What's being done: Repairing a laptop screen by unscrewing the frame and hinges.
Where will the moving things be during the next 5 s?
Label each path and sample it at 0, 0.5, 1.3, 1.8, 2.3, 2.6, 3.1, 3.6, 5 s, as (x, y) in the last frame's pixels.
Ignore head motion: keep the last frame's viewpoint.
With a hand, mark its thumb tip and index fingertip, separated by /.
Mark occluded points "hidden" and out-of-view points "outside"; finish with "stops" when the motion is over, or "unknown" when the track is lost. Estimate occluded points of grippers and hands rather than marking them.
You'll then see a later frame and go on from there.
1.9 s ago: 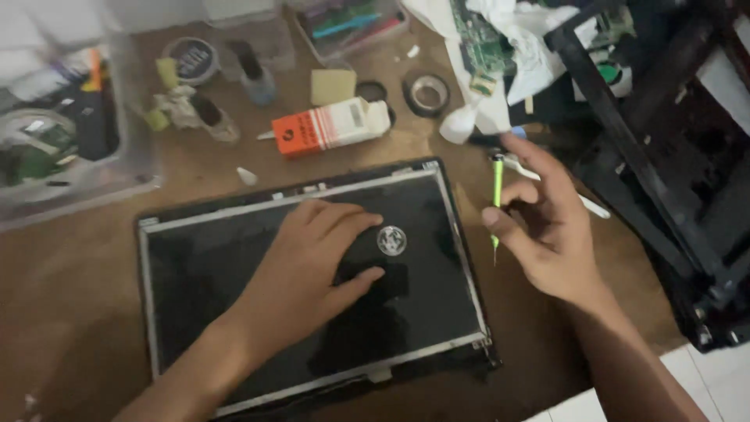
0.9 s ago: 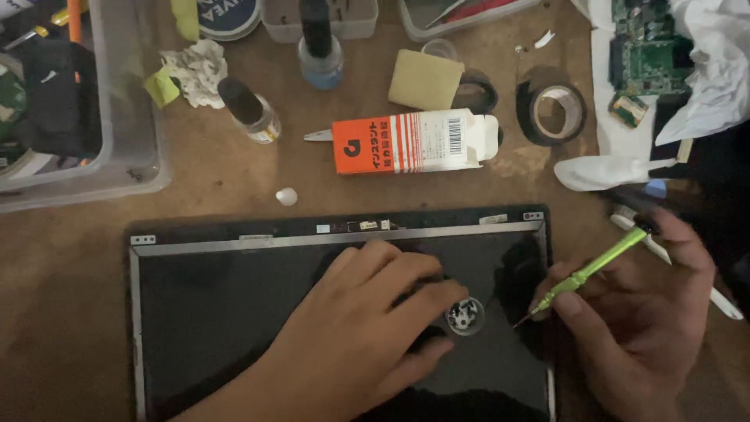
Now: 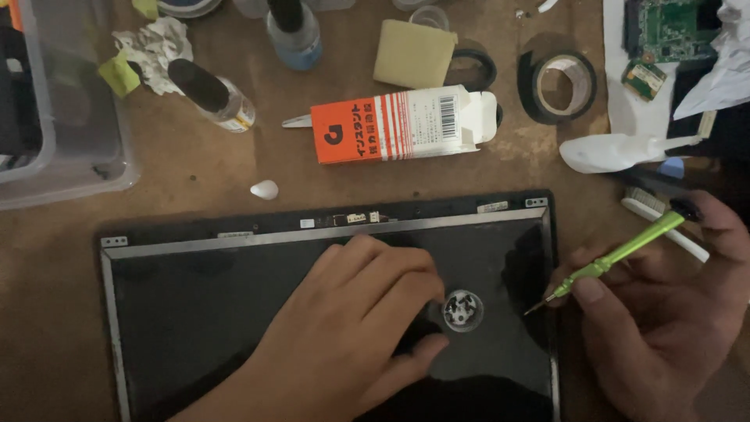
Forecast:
green precision screwdriver: (609, 260) (614, 267) (631, 274) (636, 276) (645, 288) (598, 255) (582, 244) (601, 247) (652, 326)
orange and white glue box: (401, 125) (401, 125) (401, 125) (401, 125) (401, 125) (401, 125) (425, 144) (427, 168) (427, 168)
yellow sponge: (414, 55) (414, 55) (414, 55) (414, 55) (414, 55) (414, 55) (417, 21) (427, 75) (427, 75)
black-handled scissors: (451, 80) (451, 80) (451, 80) (451, 80) (451, 80) (451, 80) (429, 73) (431, 112) (431, 112)
small clear cup with dark screws: (429, 20) (429, 20) (429, 20) (429, 20) (429, 20) (429, 20) (429, 20) (429, 20) (380, 312)
left hand: (440, 360)/(439, 301) (442, 355)/(442, 294) (445, 353)/(435, 302) (446, 353)/(436, 304) (436, 346)/(428, 297) (429, 170)/(445, 36) (435, 85)/outside (431, 24)/outside (340, 341)/(368, 291)
right hand: (590, 277)/(691, 199) (592, 283)/(701, 199) (595, 295)/(602, 269) (597, 297)/(605, 271) (604, 292)/(662, 234) (570, 265)/(620, 223) (551, 257)/(600, 206) (569, 260)/(618, 209) (681, 318)/(653, 337)

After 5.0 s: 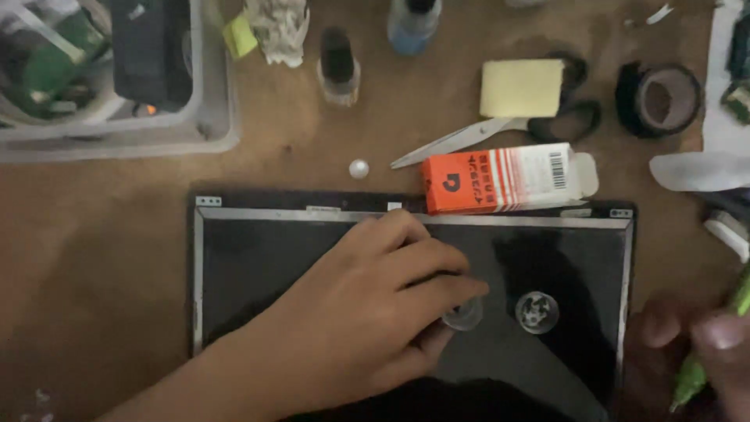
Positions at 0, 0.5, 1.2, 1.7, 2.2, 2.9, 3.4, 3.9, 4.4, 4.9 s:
green precision screwdriver: (715, 346) (657, 316) (710, 297) (696, 328) (689, 323) (605, 349) (630, 354) (654, 369) (593, 335) (525, 284)
small clear cup with dark screws: (463, 311) (461, 312) (466, 313) (482, 339) (507, 378) stops
left hand: (442, 338)/(478, 293) (446, 344)/(459, 311) (453, 334)/(461, 317) (463, 347)/(457, 326) (484, 333)/(471, 326) outside/(570, 398) outside/(591, 395) outside/(589, 407) (492, 378)/(492, 344) (387, 388)/(383, 352)
right hand: (749, 342)/(714, 356) (657, 300)/(635, 301) (671, 315)/outside (668, 346)/outside (646, 341)/(661, 316) (586, 386)/(567, 365) (565, 376)/(562, 375) (552, 381)/(556, 395) (523, 358)/(539, 339) (481, 316)/(489, 288)

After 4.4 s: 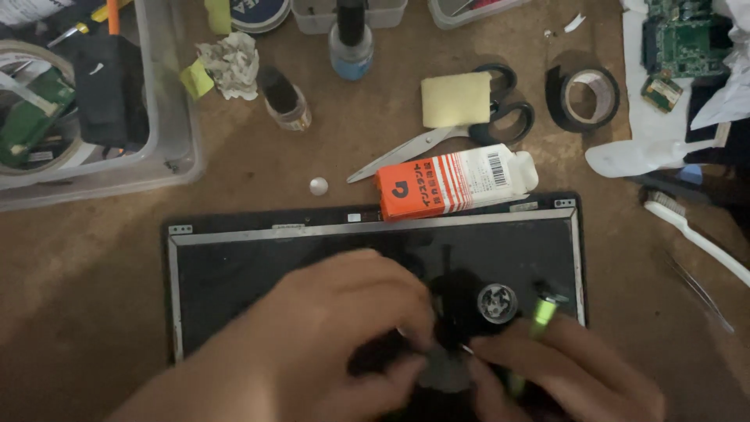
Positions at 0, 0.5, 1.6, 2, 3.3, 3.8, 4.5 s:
green precision screwdriver: (534, 332) (483, 291) (472, 264) (185, 252) outside outside (0, 226)
left hand: (417, 374)/(417, 343) (323, 393)/(323, 361) (106, 368)/(126, 339) outside outside outside outside
right hand: (476, 361)/(488, 341) (448, 327)/(452, 299) (426, 263)/(423, 245) (199, 206)/(172, 230) outside (22, 257)/outside (23, 268)/outside

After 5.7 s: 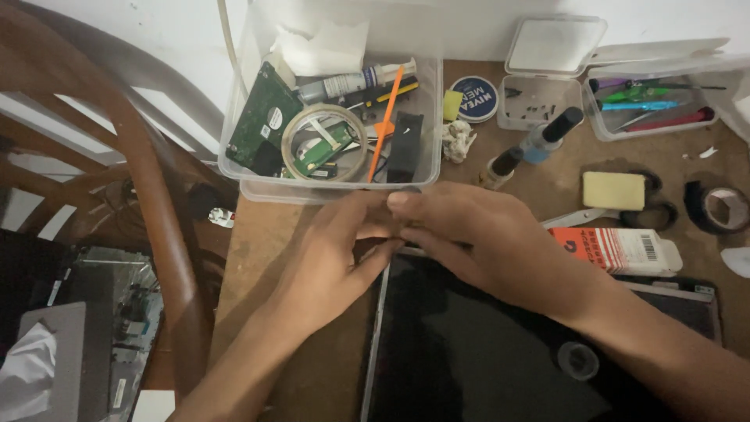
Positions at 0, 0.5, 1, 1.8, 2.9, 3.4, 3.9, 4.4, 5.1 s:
green precision screwdriver: hidden (407, 222) (405, 221) (403, 226) (408, 221) (413, 221) hidden hidden outside
small clear cup with dark screws: (577, 360) (577, 360) (577, 360) (577, 360) (577, 360) (577, 360) (577, 360) (577, 360) (624, 367)
left hand: (388, 246)/(387, 198) (391, 246)/(386, 201) (381, 259)/(389, 230) (385, 265)/(385, 237) (386, 265)/(383, 227) (386, 263)/(384, 230) (399, 250)/(403, 230) (425, 263)/(423, 234) (655, 395)/(675, 374)
right hand: (413, 245)/(400, 201) (416, 242)/(402, 200) (413, 243)/(401, 208) (408, 246)/(402, 204) (421, 240)/(402, 192) (418, 241)/(402, 202) (421, 239)/(412, 204) (462, 254)/(466, 214) outside

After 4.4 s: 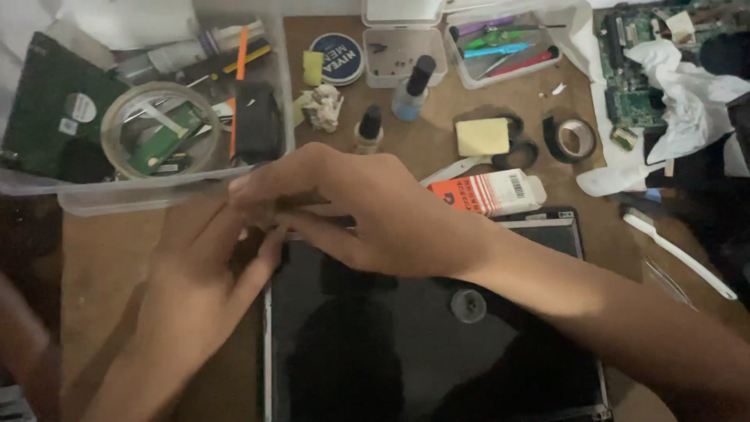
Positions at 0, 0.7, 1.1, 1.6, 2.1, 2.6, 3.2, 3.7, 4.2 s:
green precision screwdriver: hidden (703, 269) (693, 320) (664, 274) (637, 261) (637, 247) (638, 260) hidden hidden
small clear cup with dark screws: (468, 306) (498, 287) (503, 286) (494, 294) stops
blue Nivea Men tin lid: (337, 57) (337, 57) (337, 57) (337, 57) (337, 57) (337, 57) (337, 57) (337, 57) (347, 43)
round metal tin of screws: (337, 61) (337, 61) (337, 61) (337, 61) (337, 61) (337, 61) (337, 61) (337, 61) (348, 48)
left hand: (280, 243)/(266, 214) (513, 307)/(524, 284) (513, 299)/(511, 278) (482, 283)/(473, 274) (481, 290)/(475, 281) (482, 291)/(475, 279) (480, 289)/(475, 276) (343, 94)/(358, 35) (364, 51)/(358, 9)
right hand: (288, 228)/(267, 185) (683, 287)/(696, 265) (680, 326)/(666, 299) (668, 263)/(660, 239) (641, 254)/(634, 228) (640, 243)/(644, 189) (635, 259)/(635, 201) unknown

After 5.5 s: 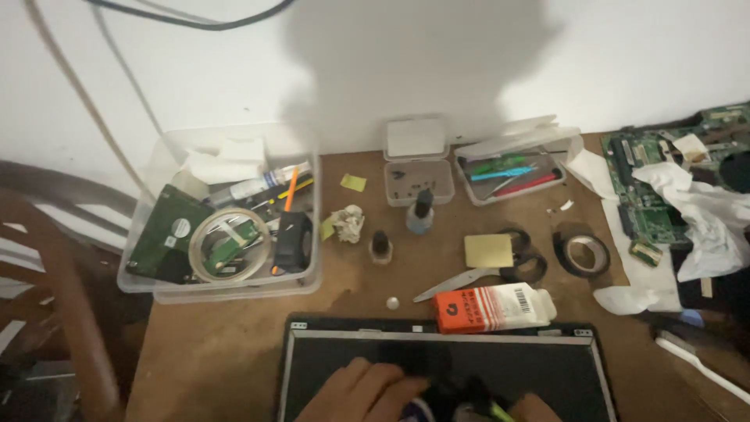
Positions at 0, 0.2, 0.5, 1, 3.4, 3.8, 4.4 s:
green precision screwdriver: (497, 410) (456, 407) (431, 394) (422, 378) hidden outside outside
blue Nivea Men tin lid: (416, 413) outside outside outside (534, 405) stops
round metal tin of screws: (416, 415) outside outside outside (401, 408) (409, 405) (408, 414)
left hand: (394, 411)/(413, 382) (387, 418)/(407, 368) outside/(400, 358) outside/(389, 352) outside/(403, 403) outside/(414, 405) outside/(409, 410)
right hand: (501, 414)/(513, 416) (444, 419)/(465, 411) outside/(417, 395) outside/(397, 374) unknown

